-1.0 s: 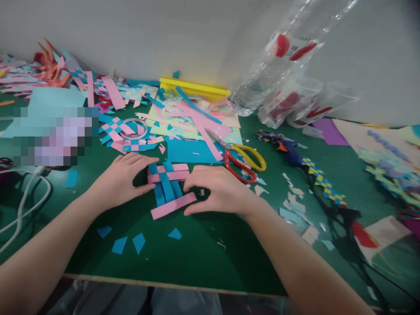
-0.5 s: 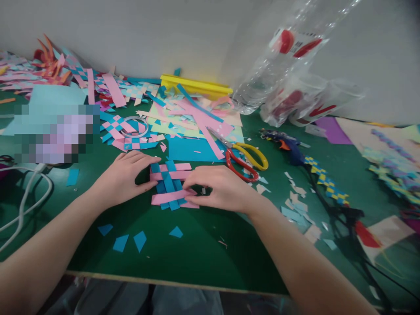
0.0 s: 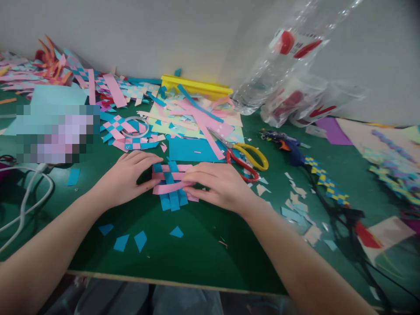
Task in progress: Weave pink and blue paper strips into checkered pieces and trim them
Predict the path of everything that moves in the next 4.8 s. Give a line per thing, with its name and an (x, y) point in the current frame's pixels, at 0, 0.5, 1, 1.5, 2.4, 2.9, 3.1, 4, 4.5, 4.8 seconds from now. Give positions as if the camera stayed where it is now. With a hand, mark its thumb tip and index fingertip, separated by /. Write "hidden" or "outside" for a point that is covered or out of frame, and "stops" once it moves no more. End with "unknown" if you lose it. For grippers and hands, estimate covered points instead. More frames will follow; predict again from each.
pink and blue woven paper piece: (172, 182) (170, 192) (166, 192) (164, 190) (161, 179) (159, 178) (159, 178) (161, 181) (162, 186) (162, 185)
pink paper strip: (172, 187) (174, 179) (165, 182) (156, 175) (146, 179) (140, 175) (140, 174) (139, 179) (134, 195) (139, 193)
left hand: (160, 179)/(163, 163) (171, 190)/(177, 177) (163, 180)/(169, 171) (154, 175)/(159, 171) (148, 178)/(146, 181) (141, 173)/(141, 173) (140, 172)/(140, 173) (137, 176)/(136, 176) (135, 192)/(132, 188) (141, 187)/(139, 183)
right hand: (186, 188)/(180, 181) (181, 190)/(174, 186) (181, 201)/(171, 171) (181, 194)/(166, 178) (162, 192)/(155, 197) (155, 211)/(155, 198) (155, 210)/(155, 199) (151, 201)/(153, 200) (151, 195)/(151, 197) (151, 192)/(151, 193)

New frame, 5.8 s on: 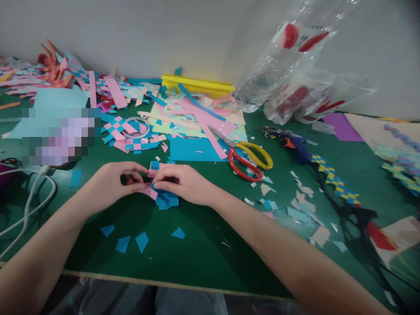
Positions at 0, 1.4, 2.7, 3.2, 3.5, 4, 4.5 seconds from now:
pink paper strip: (147, 192) (154, 190) (156, 175) (156, 175) (157, 175) (164, 176) (163, 177)
left hand: (150, 184)/(150, 177) (153, 186)/(154, 179) (151, 182)/(147, 178) (153, 183)/(149, 179) (156, 184)/(151, 178) (163, 195)/(164, 193) (161, 193)/(163, 195)
right hand: (153, 186)/(153, 190) (154, 186)/(154, 188) (169, 198)/(166, 194) (170, 197)/(166, 186) (170, 198)/(165, 192) (169, 198)/(170, 194) (172, 204)/(168, 186)

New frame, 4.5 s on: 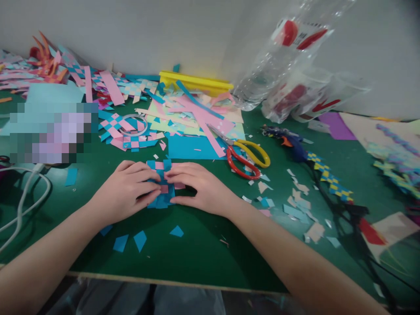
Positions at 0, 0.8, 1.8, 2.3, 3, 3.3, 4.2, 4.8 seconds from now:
pink paper strip: (161, 176) (164, 176) (162, 174) (164, 174) (175, 177) (175, 176) (170, 174) (163, 174)
left hand: (159, 191)/(160, 193) (159, 194)/(164, 194) (141, 171)/(126, 190) unknown
right hand: (171, 202)/(166, 184) (170, 182)/(166, 183) (176, 179)/(170, 175) (180, 174)/(175, 169) (181, 194)/(178, 188) (183, 189)/(188, 192) (184, 184)/(172, 177) (179, 193)/(171, 190)

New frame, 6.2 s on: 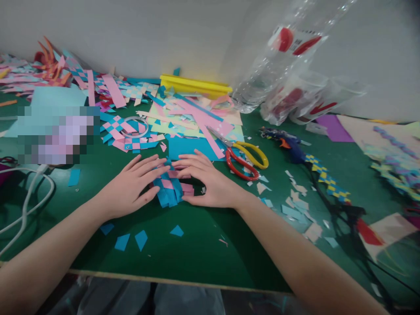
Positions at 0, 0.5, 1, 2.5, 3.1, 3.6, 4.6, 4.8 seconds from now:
pink and blue woven paper piece: (169, 185) (171, 187) (170, 186) (168, 186) (167, 185) (170, 187) (174, 178) (177, 181)
left hand: (159, 188)/(171, 170) (164, 201)/(174, 180) (155, 195)/(166, 175) (150, 186)/(166, 175) (147, 175)/(157, 167) (156, 175)/(166, 173) (160, 179)/(163, 179) (165, 183)/(165, 172)
right hand: (183, 197)/(177, 181) (189, 186)/(175, 174) (186, 186)/(174, 175) (185, 189)/(175, 177) (181, 189)/(175, 189) (182, 188)/(176, 189) (180, 184)/(175, 176) (178, 181)/(176, 177)

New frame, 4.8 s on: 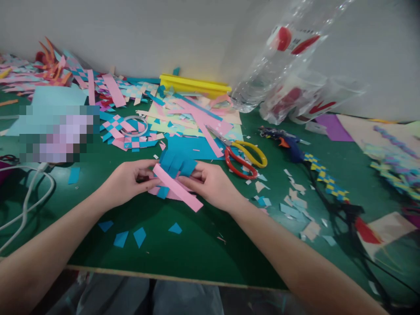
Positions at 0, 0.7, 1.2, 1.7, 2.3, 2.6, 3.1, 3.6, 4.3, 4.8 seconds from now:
pink and blue woven paper piece: (175, 179) (170, 183) (168, 184) (173, 184) (170, 175) (171, 174) (172, 172) (169, 176) stops
left hand: (164, 181)/(164, 171) (159, 176)/(157, 153) (165, 204)/(170, 166) (166, 197)/(178, 169) (160, 188)/(168, 158) (166, 193)/(170, 166) (163, 167)/(164, 164) (163, 196)/(170, 171) (163, 191)/(171, 170) (162, 186)/(152, 166)
right hand: (176, 179)/(175, 176) (187, 169)/(186, 160) (178, 180)/(174, 165) (188, 170)/(172, 163) (189, 165)/(179, 160) (188, 163)/(178, 160) (178, 155)/(183, 162) (176, 178)/(187, 182) (182, 172)/(194, 183) (176, 166)/(170, 159)

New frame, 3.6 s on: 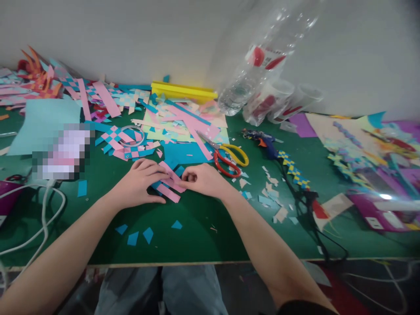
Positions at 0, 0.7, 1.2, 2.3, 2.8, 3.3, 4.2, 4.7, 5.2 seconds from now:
pink and blue woven paper piece: (169, 182) (169, 185) (168, 184) (172, 192) (167, 190) (167, 190) (183, 189) (200, 189) (204, 187)
left hand: (166, 199)/(170, 178) (167, 196)/(171, 177) (164, 191)/(154, 174) (168, 179)/(172, 179) (156, 164)/(158, 162) (153, 162)/(156, 158) (171, 167)/(172, 165) (193, 167)/(193, 165) (196, 157)/(195, 164)
right hand: (176, 183)/(185, 185) (181, 178)/(191, 186) (176, 173)/(169, 167) (178, 184)/(178, 183) (175, 192)/(176, 190) (176, 191)/(177, 189) (190, 194)/(185, 182) (208, 188)/(203, 180) (213, 181)/(208, 179)

